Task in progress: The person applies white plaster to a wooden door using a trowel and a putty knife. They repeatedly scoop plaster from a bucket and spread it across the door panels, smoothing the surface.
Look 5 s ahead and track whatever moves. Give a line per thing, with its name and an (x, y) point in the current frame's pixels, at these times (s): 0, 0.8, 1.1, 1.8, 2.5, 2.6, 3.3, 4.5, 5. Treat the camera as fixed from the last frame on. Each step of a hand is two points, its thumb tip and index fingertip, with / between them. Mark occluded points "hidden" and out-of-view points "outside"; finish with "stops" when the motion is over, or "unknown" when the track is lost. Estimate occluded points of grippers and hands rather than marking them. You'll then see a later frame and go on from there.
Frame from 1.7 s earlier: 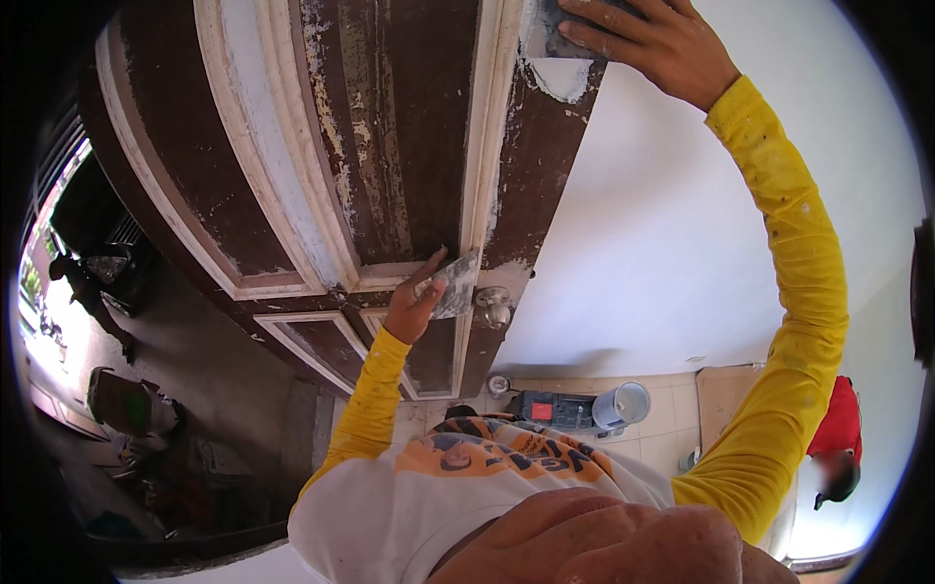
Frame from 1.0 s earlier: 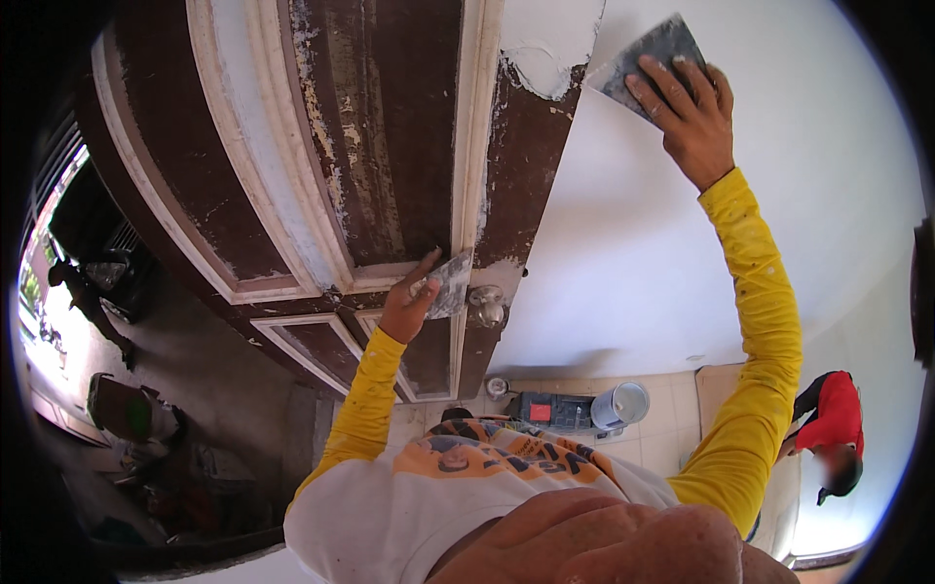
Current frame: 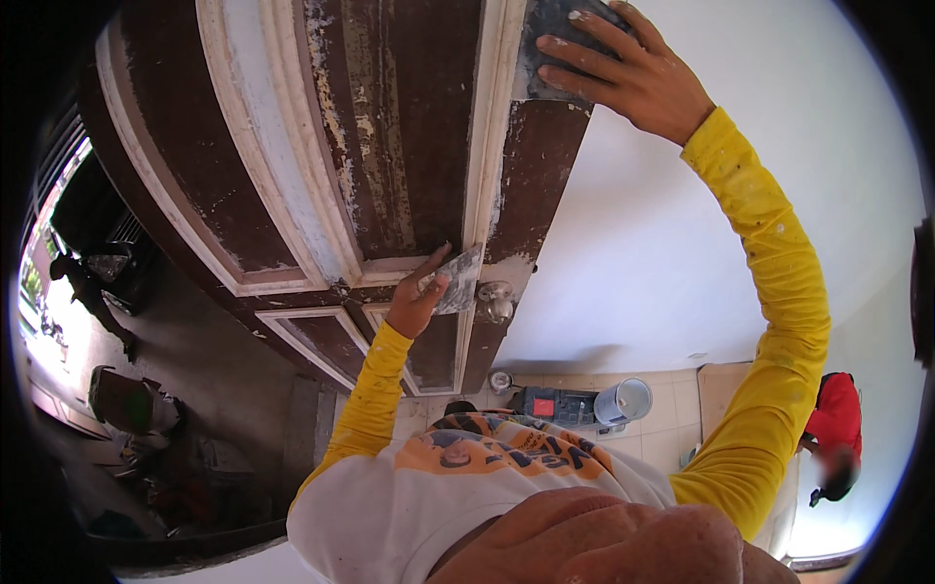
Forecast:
wide dark metal scraper blade: (562, 51) (560, 59) (621, 89) (578, 59) (546, 100) (547, 101) (585, 106) (605, 26) (568, 213)
right hand: (597, 85)/(552, 74) (587, 93)/(550, 83) (638, 123)/(597, 103) (608, 89)/(563, 80) (583, 133)/(536, 128) (582, 133)/(534, 127) (611, 141)/(563, 130) (631, 20)/outside (580, 237)/(553, 204)

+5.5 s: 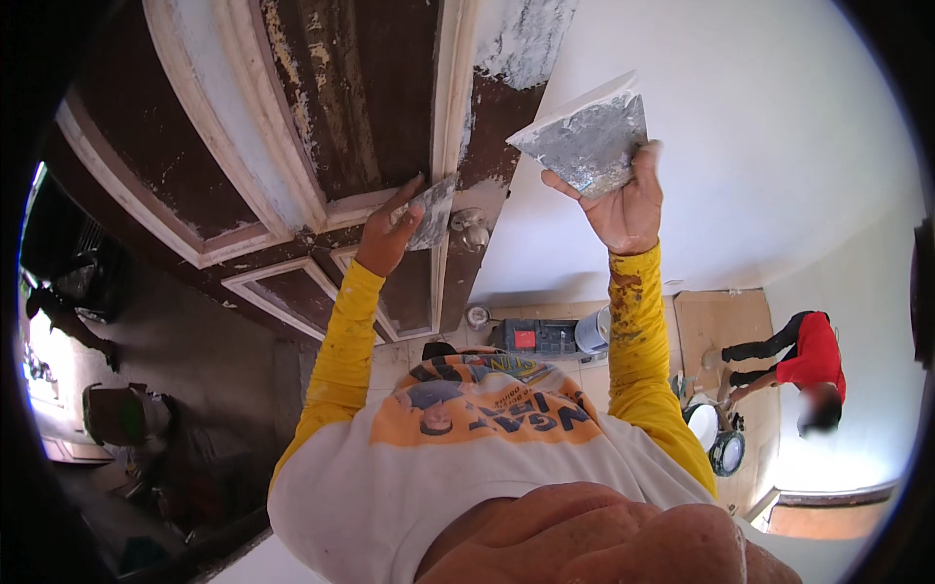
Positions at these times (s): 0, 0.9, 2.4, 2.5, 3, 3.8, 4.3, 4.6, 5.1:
wide dark metal scraper blade: (589, 139) (520, 50) (549, 18) (549, 38) (557, 191) (791, 240) (784, 237) (766, 225) (600, 263)
plaster-smeared metal scraper blade: (432, 215) (388, 262) (367, 244) (369, 248) (423, 217) (602, 202) (620, 189) (590, 131) (498, 106)
left hand: (421, 208)/(419, 181) (374, 262)/(374, 241) (354, 242)/(357, 233) (348, 248)/(352, 242) (386, 187)/(419, 172) (572, 172)/(607, 147) (595, 142)/(624, 137) (551, 90)/(602, 77) (508, 70)/(510, 48)
right hand: (657, 149)/(607, 113) (544, 99)/(502, 82) (580, 22)/outside (571, 76)/(531, 26) (550, 224)/(537, 180) (768, 274)/(774, 251) (778, 287)/(780, 263) (760, 275)/(768, 253) (620, 290)/(615, 282)

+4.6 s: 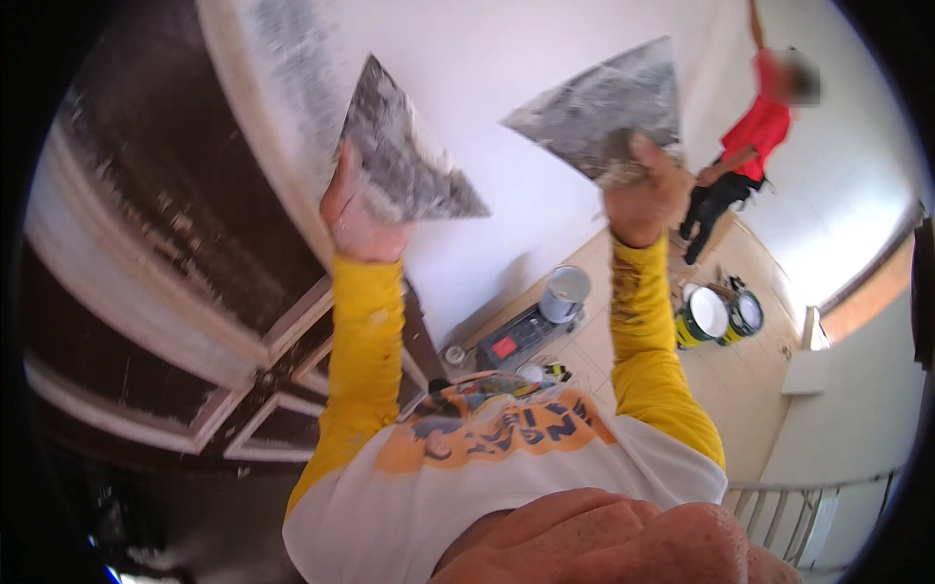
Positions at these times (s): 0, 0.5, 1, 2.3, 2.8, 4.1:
wide dark metal scraper blade: (606, 114) (488, 247) (536, 204) (349, 166) (347, 161) (402, 151)
plaster-smeared metal scraper blade: (400, 153) (320, 185) (388, 137) (355, 373) (362, 365) (357, 337)
left hand: (351, 145)/(383, 105) (312, 152)/(297, 138) (346, 170)/(360, 130) (356, 385)/(346, 371) (362, 378)/(353, 367) (371, 337)/(363, 327)
right hand: (630, 157)/(625, 134) (520, 257)/(511, 253) (569, 199)/(545, 181) (391, 183)/(351, 199) (381, 182)/(349, 183) (433, 168)/(392, 179)

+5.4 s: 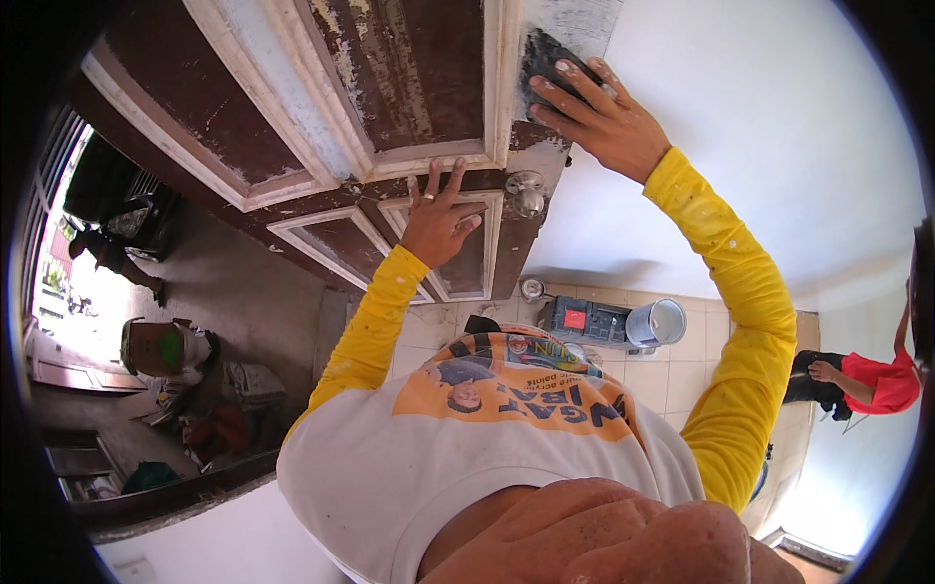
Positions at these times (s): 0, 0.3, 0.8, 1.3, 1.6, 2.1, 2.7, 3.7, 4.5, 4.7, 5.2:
wide dark metal scraper blade: (555, 76) (581, 82) (646, 97) outside (587, 112) (578, 115) (582, 103) (625, 125) (566, 113) (550, 119) (594, 113)
right hand: (574, 125)/(539, 107) (598, 126)/(566, 105) (654, 131)/(627, 103) (631, 19)/outside (578, 151)/(555, 99) (591, 160)/(549, 136) (595, 141)/(556, 121) (640, 158)/(596, 135) (578, 162)/(547, 142) (561, 165)/(533, 145) (608, 152)/(574, 133)

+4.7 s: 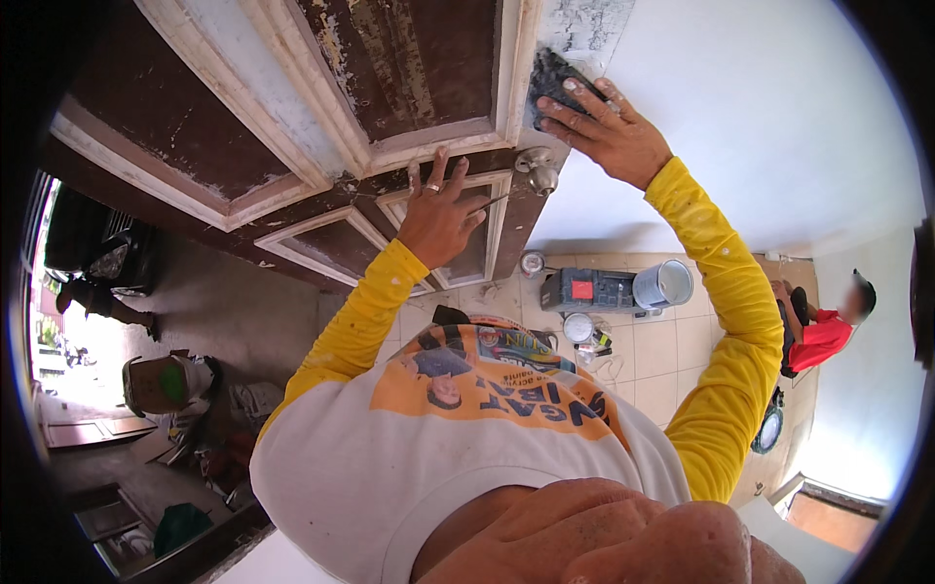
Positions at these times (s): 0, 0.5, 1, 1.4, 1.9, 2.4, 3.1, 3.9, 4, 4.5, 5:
wide dark metal scraper blade: (561, 91) (605, 83) (608, 65) (568, 41) (621, 113) (639, 113) (619, 181) (603, 160) (614, 150) (649, 128) (610, 151)
left hand: (482, 217)/(483, 201) (482, 217)/(481, 200) (479, 215)/(480, 197) (479, 215)/(483, 196) (473, 215)/(475, 197) (478, 217)/(480, 197) (470, 214)/(468, 197) (464, 220)/(449, 212) (466, 222)/(454, 215) (476, 218)/(472, 205) (479, 216)/(477, 203)
right hand: (577, 139)/(545, 120) (622, 122)/(587, 104) (625, 116)/(590, 94) (599, 93)/(554, 74) (627, 147)/(597, 120) (627, 142)/(611, 114) (639, 198)/(633, 182) (611, 153)/(602, 131) (626, 144)/(609, 122) (653, 119)/(640, 97) (646, 150)/(626, 138)

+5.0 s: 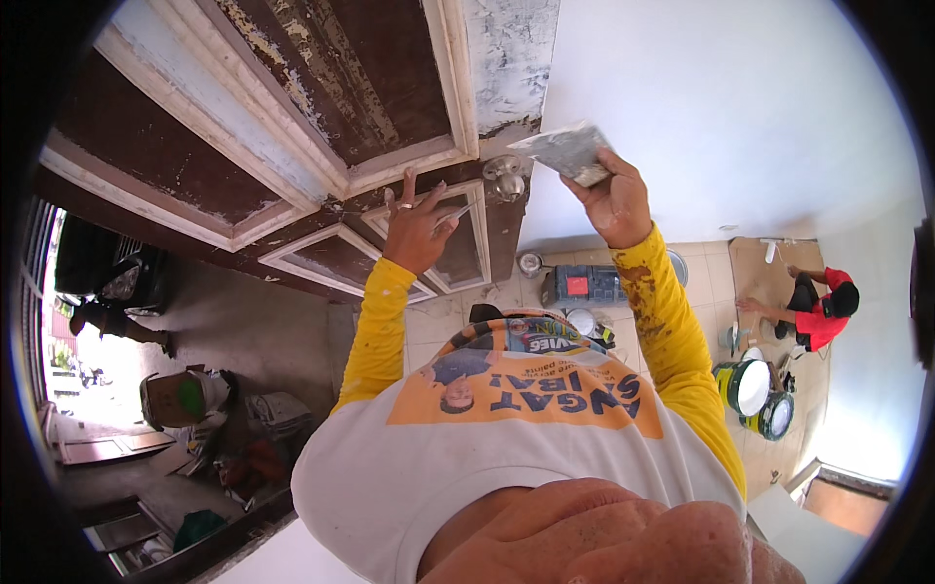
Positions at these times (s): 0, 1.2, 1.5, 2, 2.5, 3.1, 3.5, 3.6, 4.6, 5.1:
wide dark metal scraper blade: (567, 152) (653, 89) (659, 15) hidden hidden hidden hidden hidden hidden hidden
plaster-smeared metal scraper blade: (451, 216) (502, 74) (532, 14) (354, 36) (344, 147) (373, 149) (388, 137) (408, 139) (413, 155) (408, 156)
left hand: (455, 224)/(454, 212) (455, 67)/(466, 36) outside (327, 64)/(319, 33) (327, 172)/(317, 155) (346, 159)/(357, 145) (362, 148)/(369, 133) (374, 143)/(382, 127) (379, 159)/(388, 134) (375, 158)/(390, 136)
right hand: (602, 146)/(583, 137) (683, 148)/(646, 89) (687, 85)/(617, 20) unknown

